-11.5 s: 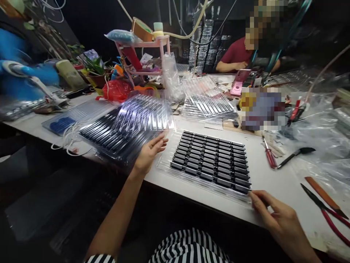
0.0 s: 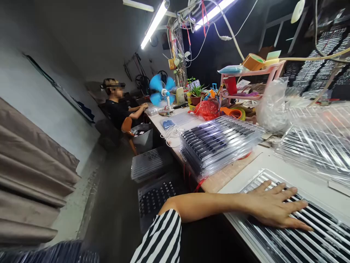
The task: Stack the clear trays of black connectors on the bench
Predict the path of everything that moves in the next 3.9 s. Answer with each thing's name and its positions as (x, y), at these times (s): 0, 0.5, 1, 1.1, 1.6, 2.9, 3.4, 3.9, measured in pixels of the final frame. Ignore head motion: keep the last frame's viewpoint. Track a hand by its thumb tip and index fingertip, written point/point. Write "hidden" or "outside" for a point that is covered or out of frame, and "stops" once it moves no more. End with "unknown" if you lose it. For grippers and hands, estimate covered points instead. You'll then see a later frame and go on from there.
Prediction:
empty clear ribbed plastic tray: (290, 228) (297, 224) outside outside outside hidden hidden hidden
left hand: (311, 228)/(304, 202) (249, 198)/(253, 186) (245, 192)/(251, 187) (247, 191)/(251, 185) (256, 195)/(259, 186) (330, 178)/(339, 192) (322, 183)/(310, 171) (322, 181)/(334, 176)

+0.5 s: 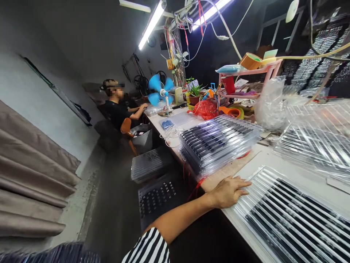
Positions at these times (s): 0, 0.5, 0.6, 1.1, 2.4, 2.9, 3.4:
empty clear ribbed plastic tray: (295, 221) outside outside outside hidden hidden hidden
left hand: (248, 196)/(252, 185) (244, 190)/(250, 185) (246, 190)/(250, 183) (254, 193)/(257, 184) (325, 175)/(334, 188) (317, 180)/(306, 168) (317, 177)/(329, 172)

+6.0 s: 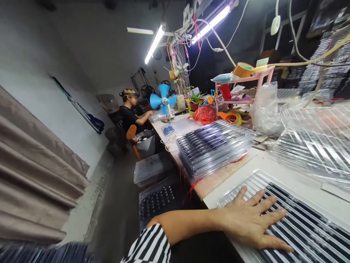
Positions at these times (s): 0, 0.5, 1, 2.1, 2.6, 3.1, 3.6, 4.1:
clear tray of black connectors: (290, 225) (290, 225) (290, 225) outside outside outside outside outside
empty clear ribbed plastic tray: (290, 223) (293, 228) (321, 262) outside outside outside outside outside
left hand: (296, 252)/(287, 211) (298, 259)/(287, 211) (260, 215)/(263, 194) (236, 201)/(249, 195) (218, 220)/(231, 219) (251, 162)/(246, 168) (268, 190)/(264, 181) (311, 249)/(317, 221)

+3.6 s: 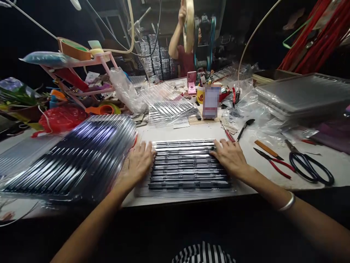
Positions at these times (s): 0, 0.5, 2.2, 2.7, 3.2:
clear tray of black connectors: (187, 167) (187, 166) (206, 168) (243, 186) (274, 242)
empty clear ribbed plastic tray: (187, 165) (187, 165) (209, 167) (248, 186) (278, 243)
left hand: (157, 152)/(154, 148) (180, 163)/(177, 148) unknown
right hand: (208, 151)/(212, 145) (192, 165)/(187, 150) (229, 187)/(227, 173) (321, 259)/(290, 229) outside/(349, 257)

